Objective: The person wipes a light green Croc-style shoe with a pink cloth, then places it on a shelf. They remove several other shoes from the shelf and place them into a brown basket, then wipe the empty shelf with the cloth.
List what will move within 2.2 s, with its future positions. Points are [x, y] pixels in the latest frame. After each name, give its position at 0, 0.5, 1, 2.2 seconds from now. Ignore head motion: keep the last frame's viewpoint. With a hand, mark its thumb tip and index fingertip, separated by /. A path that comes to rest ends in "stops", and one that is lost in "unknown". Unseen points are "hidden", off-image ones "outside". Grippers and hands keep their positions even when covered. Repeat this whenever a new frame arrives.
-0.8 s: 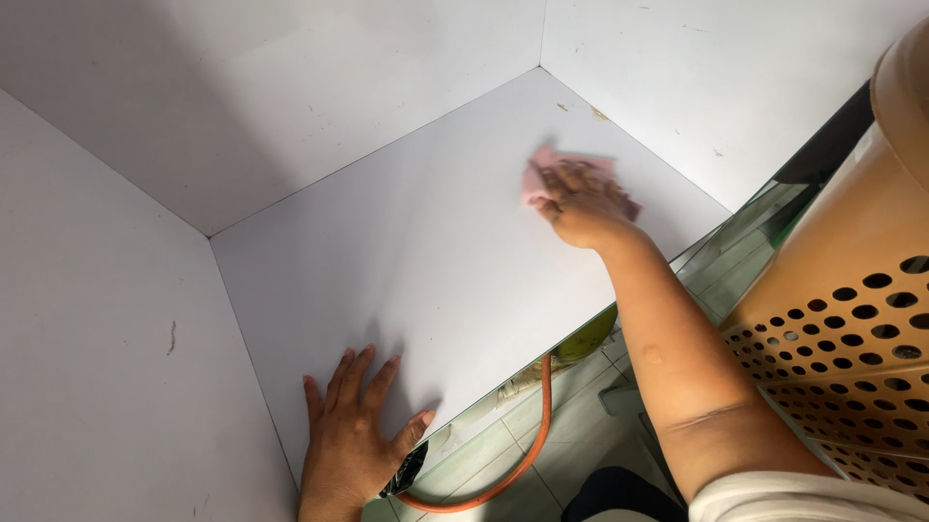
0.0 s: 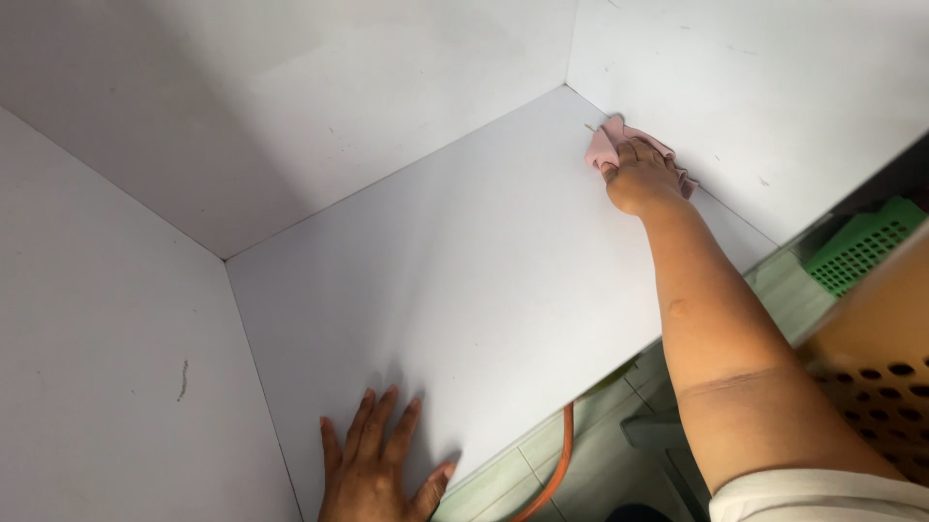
pink cloth: [633, 149] [545, 116] [552, 101] [379, 372]
left hand: [448, 469]/[413, 403] [462, 455]/[414, 401] [434, 435]/[420, 401] [474, 481]/[443, 422]
right hand: [609, 160]/[624, 145] [536, 138]/[538, 117] [526, 119]/[540, 101] [392, 463]/[343, 419]

